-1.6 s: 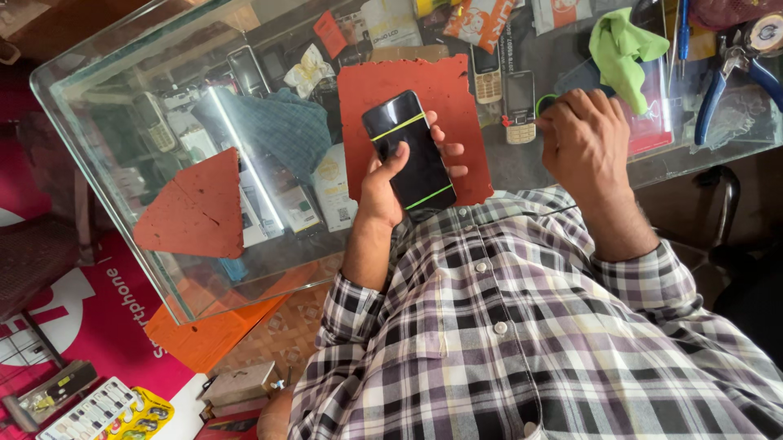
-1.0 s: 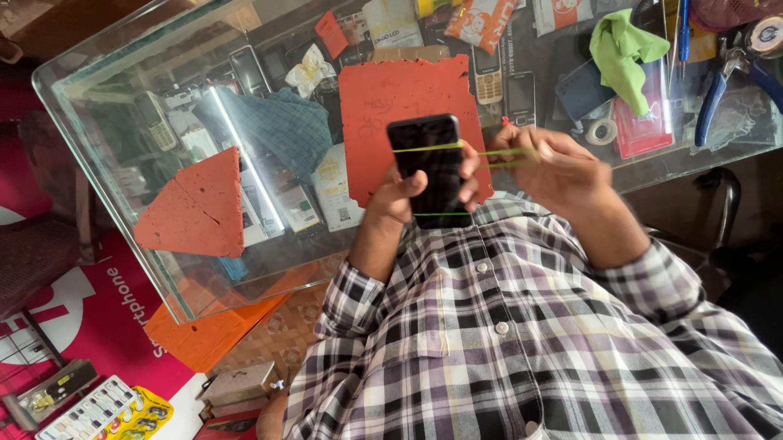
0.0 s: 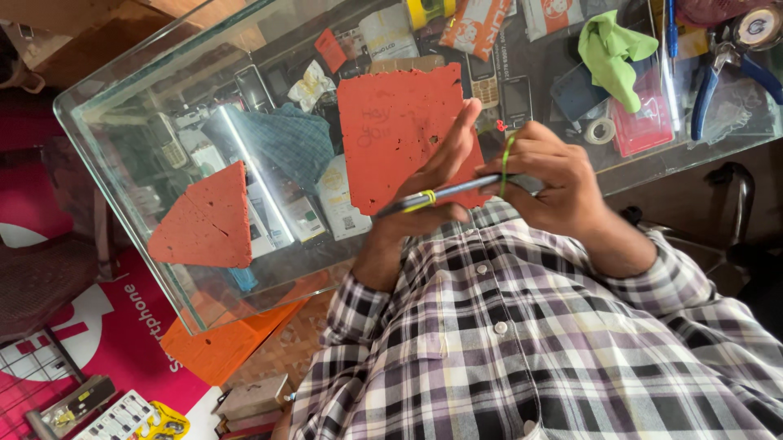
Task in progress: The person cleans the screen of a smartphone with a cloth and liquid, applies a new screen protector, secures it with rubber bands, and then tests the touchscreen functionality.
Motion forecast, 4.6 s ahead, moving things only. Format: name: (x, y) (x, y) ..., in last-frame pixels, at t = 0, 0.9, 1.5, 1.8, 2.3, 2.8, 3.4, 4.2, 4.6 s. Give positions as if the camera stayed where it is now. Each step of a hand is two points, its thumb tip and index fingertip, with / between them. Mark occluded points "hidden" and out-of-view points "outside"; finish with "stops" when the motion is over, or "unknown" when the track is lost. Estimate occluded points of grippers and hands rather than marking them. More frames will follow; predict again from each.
black smartphone: (438, 193) (495, 159) (454, 148) (490, 201) (458, 166) (401, 145) (437, 151) (434, 154) (423, 168)
green rubber band: (505, 165) (557, 134) (543, 147) (498, 205) (457, 172) (403, 146) (439, 154) (435, 159) (424, 172)
pink rubber band: (500, 125) (500, 125) (500, 125) (500, 125) (499, 126) (497, 127) (488, 142) (489, 153) (489, 168)
left hand: (463, 216)/(467, 136) (465, 177)/(484, 187) (424, 164)/(474, 166) (487, 208)/(479, 204) (422, 150)/(463, 181) (383, 166)/(439, 132) (438, 183)/(471, 151) (441, 199)/(473, 159) (397, 206)/(459, 180)
right hand: (486, 191)/(485, 171) (544, 168)/(569, 134) (523, 145)/(570, 53) (503, 233)/(488, 175) (544, 122)/(534, 112) (501, 133)/(505, 130) (500, 142)/(507, 146) (499, 148)/(504, 147) (529, 137)/(531, 160)

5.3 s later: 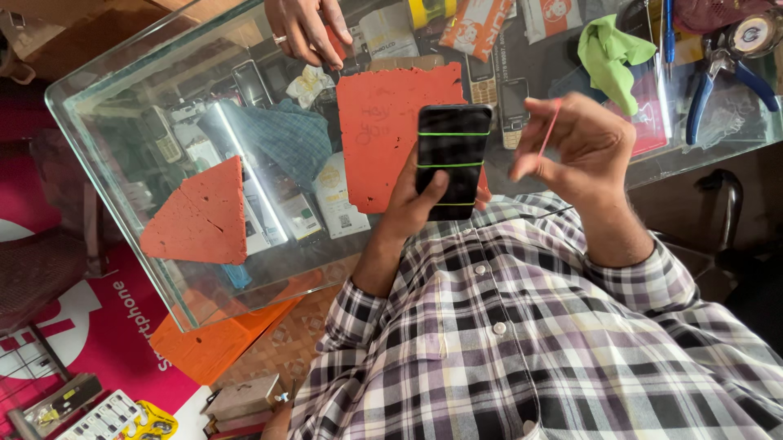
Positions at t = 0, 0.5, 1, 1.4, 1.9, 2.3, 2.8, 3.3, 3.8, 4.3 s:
black smartphone: (450, 161) (487, 166) (409, 126) (447, 138) (462, 176) (400, 169) (404, 171) (408, 169) (418, 177) (471, 195)
green rubber band: (450, 165) (477, 177) (411, 128) (443, 142) (455, 196) (407, 186) (411, 187) (416, 185) (427, 196) (470, 226)
pink rubber band: (547, 134) (520, 140) (420, 121) (450, 132) (449, 149) (375, 141) (380, 142) (384, 139) (399, 151) (459, 173)
left hand: (441, 177)/(460, 149) (479, 181)/(473, 162) (412, 131)/(398, 108) (353, 155)/(397, 122) (446, 182)/(449, 161) (391, 155)/(403, 147) (395, 152)/(406, 145) (401, 151)/(409, 141) (424, 172)/(424, 156) (483, 199)/(484, 175)
right hand: (520, 171)/(532, 111) (493, 212)/(485, 122) (490, 160)/(497, 152) (493, 168)/(501, 146) (519, 160)/(509, 134) (593, 229)/(602, 224) (486, 142)/(484, 132) (483, 153)/(485, 144) (588, 241)/(585, 229) (506, 173)/(509, 171)

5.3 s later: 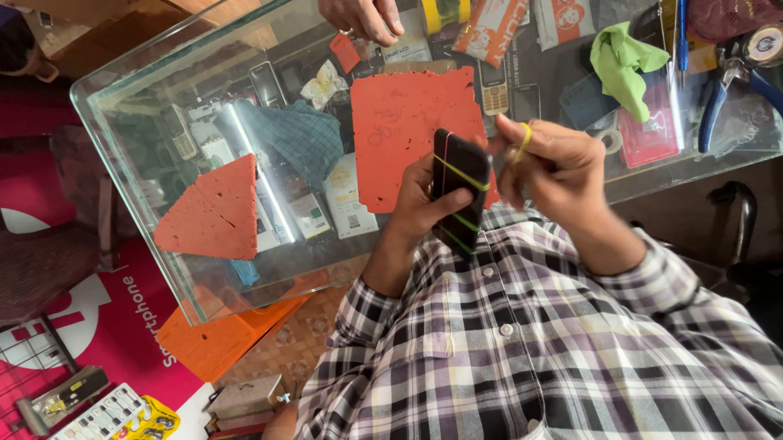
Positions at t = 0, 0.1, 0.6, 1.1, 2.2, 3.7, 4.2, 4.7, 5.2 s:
black smartphone: (460, 192) (460, 181) (418, 135) (410, 124) (446, 153) (455, 148) (475, 148) (482, 134) (481, 133)
green rubber band: (464, 221) (469, 204) (444, 154) (428, 133) (456, 175) (463, 167) (480, 167) (481, 156) (481, 154)
pink rubber band: (444, 165) (443, 161) (384, 130) (380, 126) (429, 159) (440, 149) (462, 151) (470, 136) (469, 135)
yellow rubber band: (522, 142) (529, 153) (434, 128) (415, 119) (457, 145) (466, 140) (489, 141) (496, 123) (495, 124)
left hand: (461, 191)/(464, 164) (465, 178)/(464, 151) (413, 126)/(403, 111) (389, 112)/(390, 98) (374, 135)/(451, 105) (398, 124)/(462, 102) (422, 132)/(462, 114) (463, 160)/(454, 118) (466, 164)/(452, 114)
right hand: (519, 160)/(508, 132) (493, 191)/(513, 112) (471, 183)/(481, 180) (495, 165)/(498, 141) (486, 206)/(498, 124) (466, 211)/(476, 156) (500, 175)/(483, 136) (490, 144)/(492, 126) (486, 153)/(489, 123)

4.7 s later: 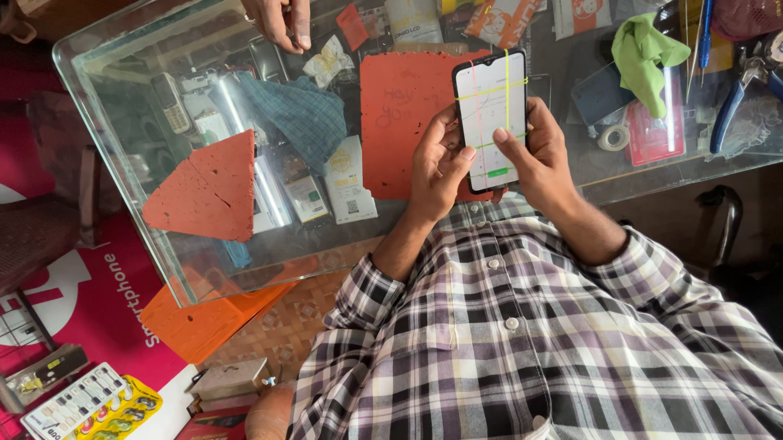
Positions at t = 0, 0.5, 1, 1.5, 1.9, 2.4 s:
left hand: (471, 147)/(464, 104) (474, 152)/(462, 98) (470, 164)/(457, 97) (466, 167)/(453, 95) (466, 162)/(455, 97) (465, 156)/(460, 106)
right hand: (499, 132)/(502, 114) (495, 141)/(499, 110) (513, 156)/(501, 102) (505, 172)/(497, 99) (499, 181)/(499, 101) (473, 176)/(524, 98)

